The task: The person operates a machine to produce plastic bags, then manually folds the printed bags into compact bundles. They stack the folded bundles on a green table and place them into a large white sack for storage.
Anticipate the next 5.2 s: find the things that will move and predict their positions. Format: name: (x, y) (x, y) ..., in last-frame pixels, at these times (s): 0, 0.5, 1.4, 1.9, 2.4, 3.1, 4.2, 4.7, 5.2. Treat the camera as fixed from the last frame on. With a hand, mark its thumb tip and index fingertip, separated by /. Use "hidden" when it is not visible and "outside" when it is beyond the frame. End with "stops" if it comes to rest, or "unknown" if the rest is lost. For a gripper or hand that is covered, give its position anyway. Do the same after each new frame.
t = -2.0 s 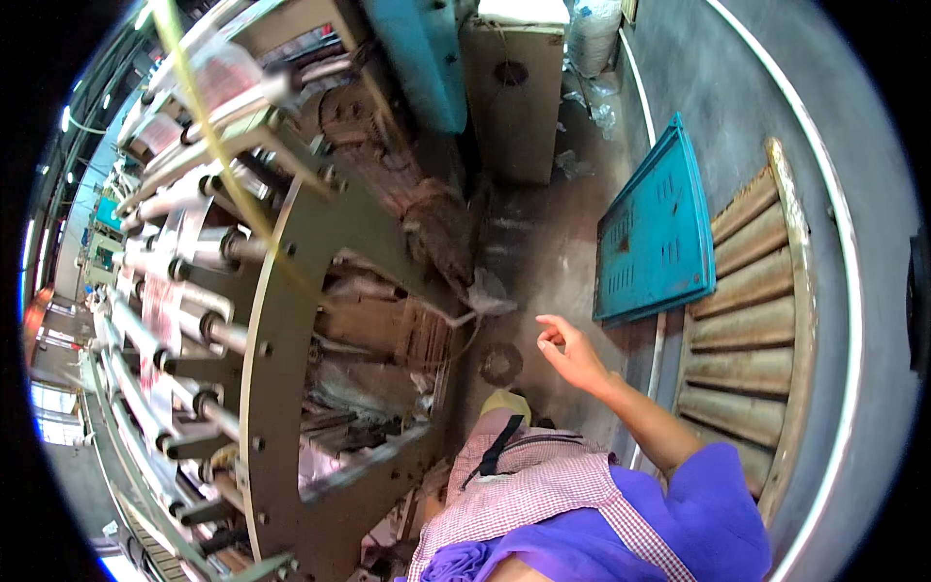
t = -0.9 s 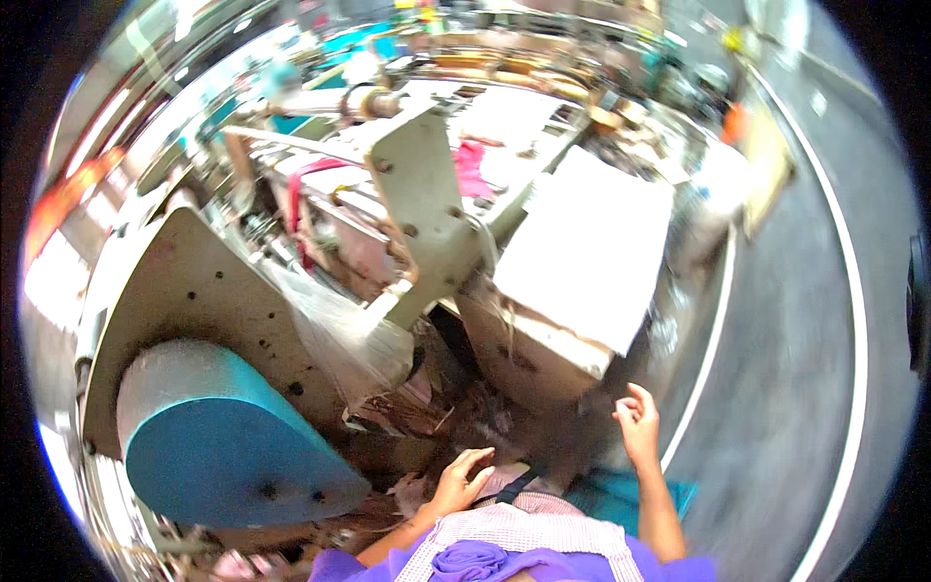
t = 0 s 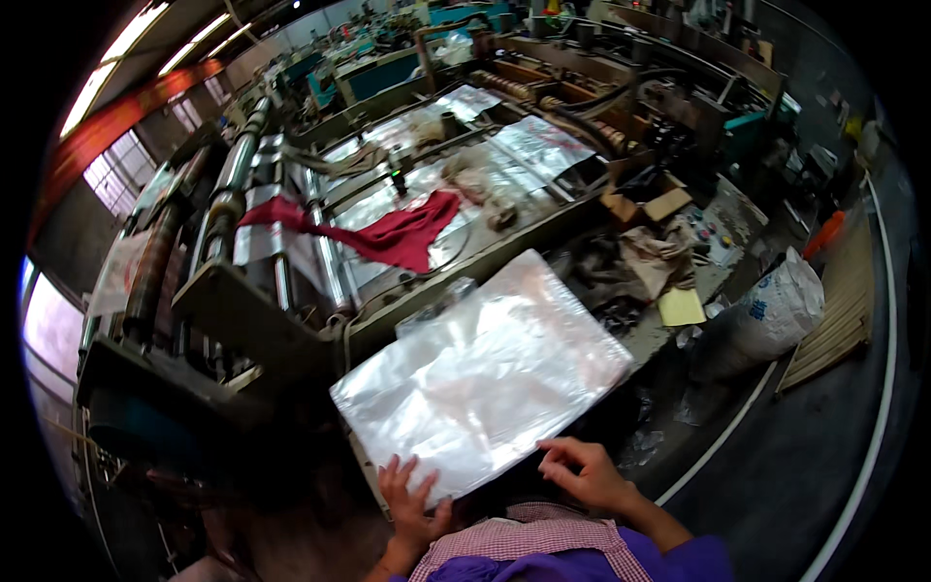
large white woven sack with blue print: (761, 317) (761, 317) (760, 334) (746, 358) (761, 356) (766, 330) hidden hidden hidden
left hand: (451, 498)/(430, 467) (458, 480)/(440, 459) (560, 378)/(546, 362) (728, 272)/(731, 255) (723, 277)/(720, 271) (711, 254)/(694, 245) (697, 259)/(689, 255) (695, 264)/(687, 260) (696, 265)/(687, 262)
right hand: (546, 469)/(542, 443) (653, 366)/(649, 349) (784, 259)/(790, 253) (782, 316)/(793, 311) (774, 329)/(777, 331) (787, 287)/(792, 289) (700, 240)/(689, 227) (698, 246)/(684, 236) (699, 244)/(688, 236)

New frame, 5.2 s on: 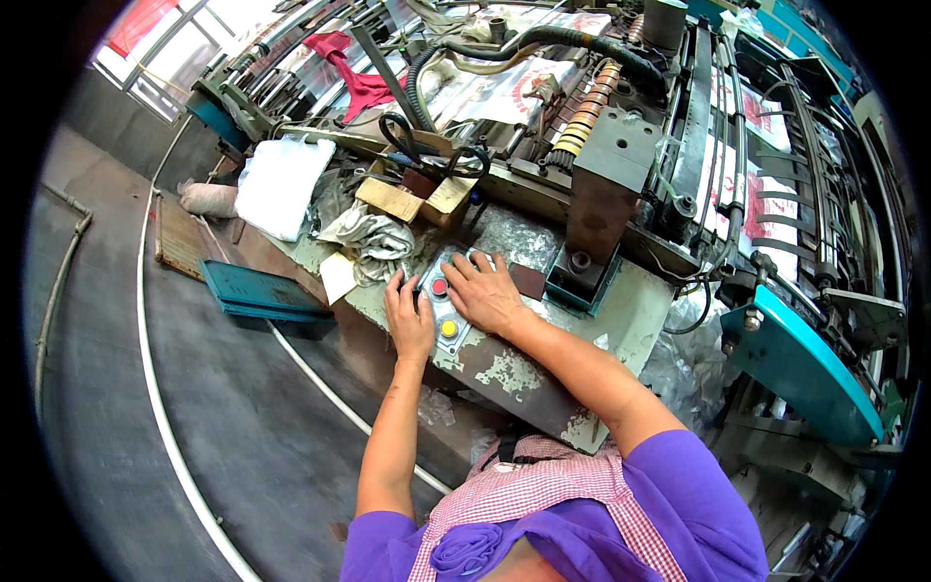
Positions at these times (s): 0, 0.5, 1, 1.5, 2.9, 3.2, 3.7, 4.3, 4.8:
left hand: (423, 294)/(416, 279) (419, 292)/(411, 276) (408, 295)/(403, 279) outside (403, 273)/(398, 265) stops
right hand: (452, 291)/(451, 269) (446, 300)/(445, 284) (445, 304)/(438, 287) (455, 300)/(444, 283) (458, 301)/(444, 283) (457, 300)/(446, 284) (468, 309)/(469, 277) stops

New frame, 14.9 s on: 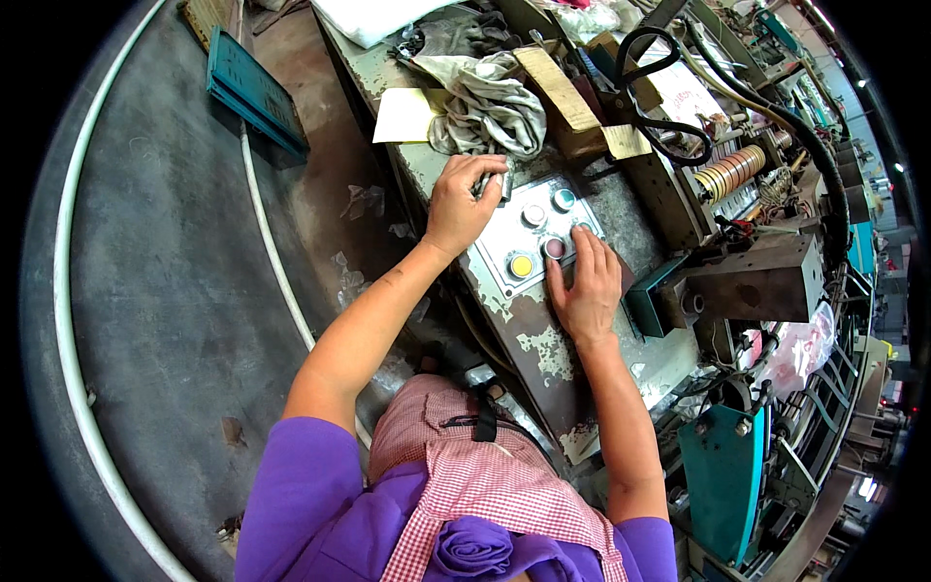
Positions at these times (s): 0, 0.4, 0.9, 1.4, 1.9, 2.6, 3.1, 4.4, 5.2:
crumpled bunch of red-printed plastic bags: (799, 349) (799, 349) (799, 349) (799, 349) (799, 349) (799, 349) (774, 338) (895, 369) (843, 381)
left hand: (494, 181)/(501, 171) (496, 181)/(503, 171) (496, 180)/(502, 171) (497, 180)/(502, 169) (483, 172)/(490, 162) (454, 158)/(453, 143) (432, 162)/(431, 147) (856, 380)/(870, 351) (837, 310)/(856, 312)
right hand: (555, 261)/(579, 229) (556, 262)/(577, 232) (558, 261)/(580, 231) (556, 262)/(580, 227) (555, 267)/(577, 234) (802, 359)/(838, 347) (750, 360)/(774, 315) (868, 361)/(895, 346) (878, 402)/(884, 389)

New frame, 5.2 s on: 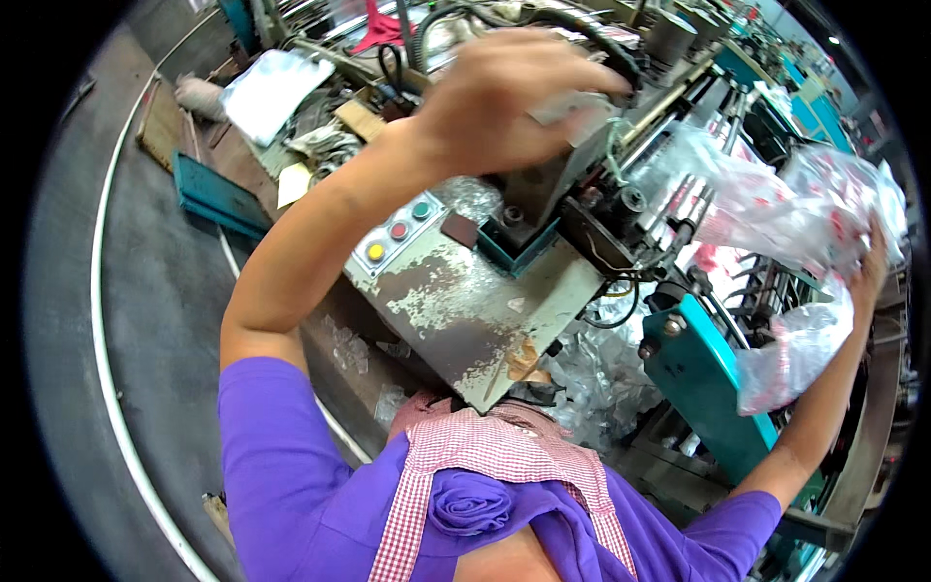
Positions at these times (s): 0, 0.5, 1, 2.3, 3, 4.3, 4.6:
crumpled bunch of red-printed plastic bags: (807, 226) (806, 210) (808, 221) (589, 484) (604, 509) (694, 556) (720, 576)
left hand: (582, 108)/(605, 89) (402, 224)/(401, 204) (396, 221)/(400, 199) (425, 216)/(429, 191) (630, 519)/(665, 509) (716, 555)/(712, 560) (737, 580)/(733, 579)
right hand: (867, 224)/(867, 208) (881, 179)/(882, 178) (873, 185)/(876, 184) (590, 493)/(594, 487) (612, 505)/(617, 493) (710, 565)/(712, 559) outside

